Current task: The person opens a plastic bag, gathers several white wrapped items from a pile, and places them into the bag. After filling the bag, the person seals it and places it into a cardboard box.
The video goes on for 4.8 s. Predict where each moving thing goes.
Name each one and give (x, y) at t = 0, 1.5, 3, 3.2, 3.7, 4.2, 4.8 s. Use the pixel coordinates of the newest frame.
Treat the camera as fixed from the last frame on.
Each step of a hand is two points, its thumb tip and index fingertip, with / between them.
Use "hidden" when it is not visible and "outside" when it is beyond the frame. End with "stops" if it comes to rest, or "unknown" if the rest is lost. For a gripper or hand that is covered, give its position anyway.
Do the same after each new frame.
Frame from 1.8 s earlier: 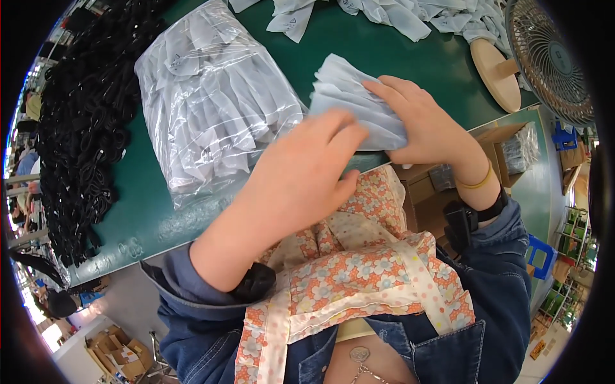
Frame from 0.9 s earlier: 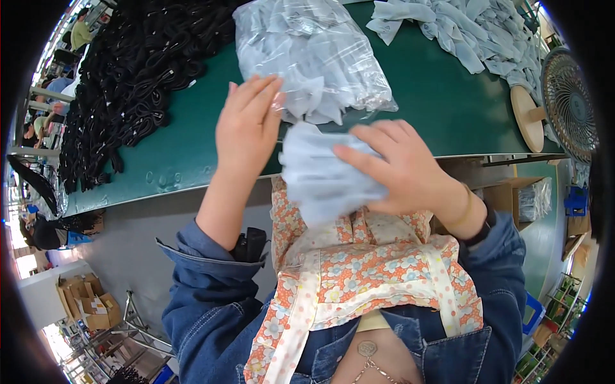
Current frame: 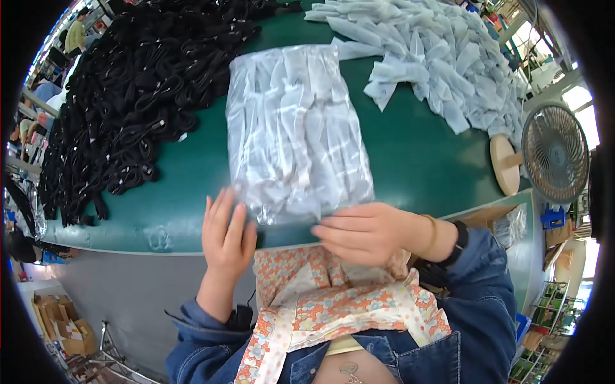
white sleeve with black cable: hidden hidden (482, 151) (482, 151) (482, 151) (482, 151) (464, 163)
left hand: (251, 223)/(246, 204) (401, 211)/(413, 196) (403, 191)/(397, 162) (409, 192)/(412, 163) (416, 198)/(415, 180) (416, 198)/(426, 175) unknown
right hand: (337, 236)/(321, 229) (425, 168)/(424, 152) (415, 173)/(420, 156) (420, 178)/(418, 161) (452, 175)/(457, 162) (468, 156)/(473, 152) (459, 171)/(467, 159)

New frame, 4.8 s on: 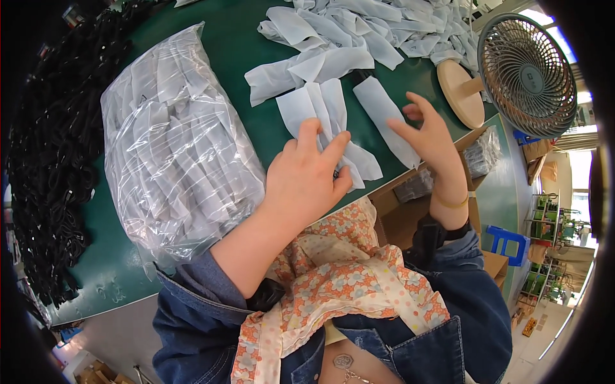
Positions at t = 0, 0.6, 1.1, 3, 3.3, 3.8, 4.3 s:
white sleeve with black cable: (386, 120) (447, 93) (413, 111) (453, 102) (382, 103) (374, 115) hidden
right hand: (396, 117)/(405, 100) (442, 89)/(443, 66) (432, 97)/(433, 69) (476, 89)/(483, 73) (389, 74)/(403, 51) (359, 122)/(371, 110) (365, 83)/(355, 69)

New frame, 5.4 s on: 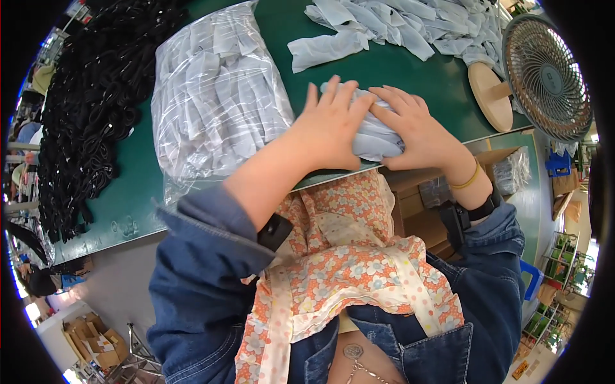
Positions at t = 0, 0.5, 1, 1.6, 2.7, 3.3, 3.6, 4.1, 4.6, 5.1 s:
clear plastic bag full of white packets: (219, 101) (219, 101) (235, 54) (271, 83) (256, 85) (287, 113) (501, 191) (523, 220) (484, 209) (444, 207)
stack of white wrapped packets: (373, 130) (393, 97) hidden hidden hidden hidden hidden hidden hidden hidden
left hand: (349, 138)/(369, 96) (234, 159)/(252, 128) (302, 101)/(307, 71) outside (230, 179)/(229, 170) (152, 177)/(155, 192) unknown
right hand: (392, 149)/(370, 101) (403, 149)/(401, 95) (295, 88)/(298, 45) (360, 128)/(357, 109) (353, 83)/(349, 82) (393, 125)/(390, 133) (554, 199)/(541, 201) (535, 245)/(526, 250) (491, 242)/(487, 248) (447, 227)/(448, 226)

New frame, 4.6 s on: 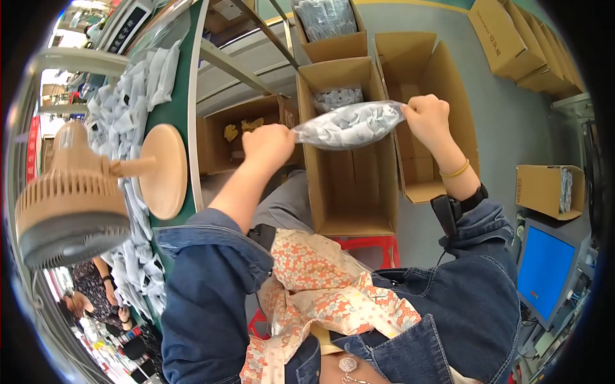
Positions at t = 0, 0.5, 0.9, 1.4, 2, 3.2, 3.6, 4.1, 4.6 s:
clear plastic bag full of white packets: (349, 125) (350, 138) (344, 129) (343, 121) (352, 114) hidden hidden hidden hidden
left hand: (290, 135)/(285, 147) (318, 142)/(315, 143) (317, 141)/(315, 145) (330, 133)/(326, 127) (340, 127)/(338, 121) outside outside outside (265, 377)/(257, 378)
right hand: (406, 109)/(412, 120) (377, 133)/(377, 129) (369, 117)/(372, 116) (368, 106)/(365, 108) (362, 119)/(353, 118) (190, 273)/(184, 272) unknown

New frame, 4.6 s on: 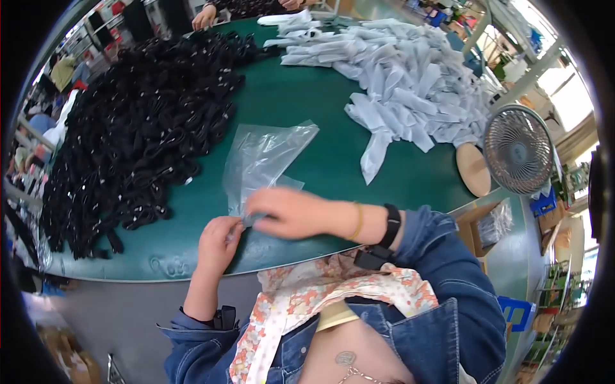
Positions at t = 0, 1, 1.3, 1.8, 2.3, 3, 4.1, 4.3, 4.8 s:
clear plastic bag: (264, 163) (273, 174) (266, 185) (257, 203) (298, 182) (366, 184) (225, 184) stops
stack of white wrapped packets: hidden hidden hidden hidden hidden hidden (354, 129) (353, 166) (361, 185)
white wrapped packet: (374, 157) (374, 157) (374, 157) (374, 157) (374, 157) (374, 157) (374, 157) (374, 157) (390, 225)
left hand: (242, 238)/(236, 224) (276, 236)/(269, 220) (208, 232)/(206, 234) (323, 182)/(316, 177) (280, 186)/(277, 188) (339, 215)/(339, 203) (200, 261)/(198, 255) (203, 254)/(203, 248) (353, 199)/(359, 185)
right hand: (261, 222)/(253, 209) (339, 147)/(339, 129) (344, 145)/(339, 129) (331, 168)/(328, 154) (368, 142)/(370, 131) (371, 115)/(340, 120) (343, 116)/(346, 99) (343, 149)/(340, 131) (381, 213)/(381, 205)

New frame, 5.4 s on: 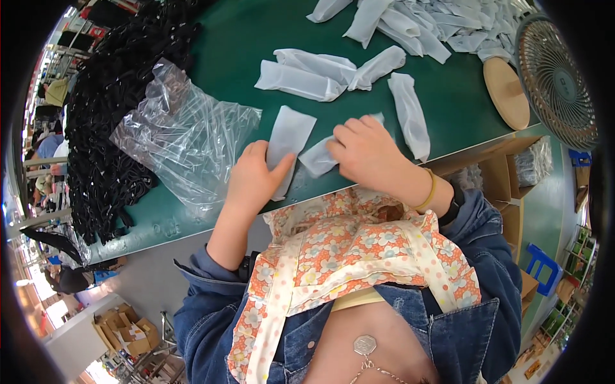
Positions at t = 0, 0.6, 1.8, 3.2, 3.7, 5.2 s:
clear plastic bag: (187, 136) (187, 136) (187, 136) (187, 136) (187, 136) (269, 87)
stack of white wrapped packets: (293, 149) (288, 144) (291, 141) (295, 137) (294, 139) (264, 99)
white wrapped packet: (378, 67) (378, 67) (378, 67) (367, 81) (341, 96) hidden
left hand: (284, 157)/(265, 150) (308, 162)/(273, 130) (301, 169)/(299, 139) (304, 162)/(309, 138) (304, 161)/(305, 134) (326, 143)/(329, 108)
right hand: (344, 156)/(334, 145) (303, 151)/(304, 144) (339, 132)/(327, 115) (370, 99)/(360, 76) (359, 114)/(351, 91) (294, 122)/(280, 74)

